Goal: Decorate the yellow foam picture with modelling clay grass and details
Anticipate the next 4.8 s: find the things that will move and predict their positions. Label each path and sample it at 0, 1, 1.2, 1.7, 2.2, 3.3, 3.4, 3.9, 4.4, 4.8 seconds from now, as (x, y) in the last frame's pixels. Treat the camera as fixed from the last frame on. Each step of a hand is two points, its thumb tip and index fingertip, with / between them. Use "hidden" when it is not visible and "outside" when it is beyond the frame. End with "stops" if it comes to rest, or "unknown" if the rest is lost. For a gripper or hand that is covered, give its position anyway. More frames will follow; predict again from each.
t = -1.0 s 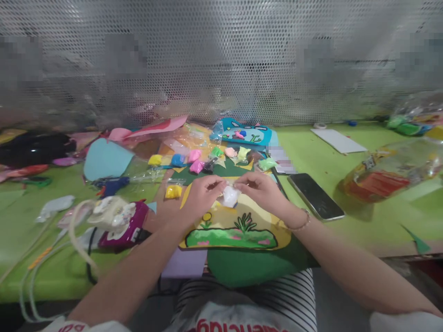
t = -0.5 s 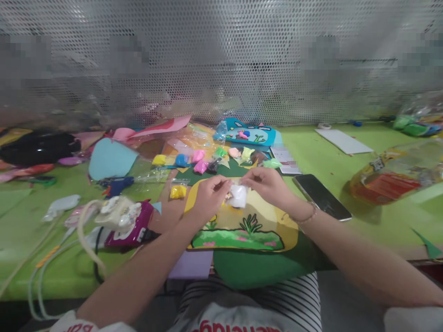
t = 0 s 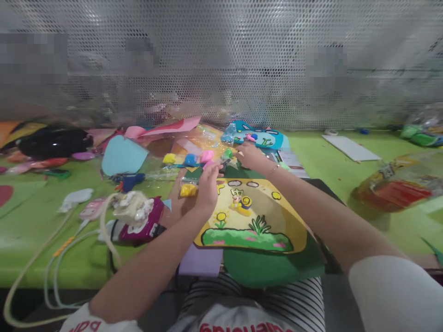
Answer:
small bag of white clay: (249, 183) (251, 162) stops
small bag of black clay: (221, 169) (236, 184) (238, 185) (239, 188) (239, 189) (245, 197) stops
left hand: (216, 167)/(220, 164) (249, 186)/(246, 183) (250, 189)/(247, 183) (252, 193)/(247, 187) (252, 192)/(248, 192) (246, 183)/(242, 186) (246, 184)/(243, 185) stops
right hand: (235, 156)/(236, 155) (254, 183)/(252, 177) (254, 187)/(254, 181) (255, 189)/(252, 188) (252, 195)/(246, 198) (251, 186)/(251, 186) (251, 186)/(252, 186) (251, 187)/(252, 189) (252, 187)/(255, 194) (250, 188)/(251, 192)

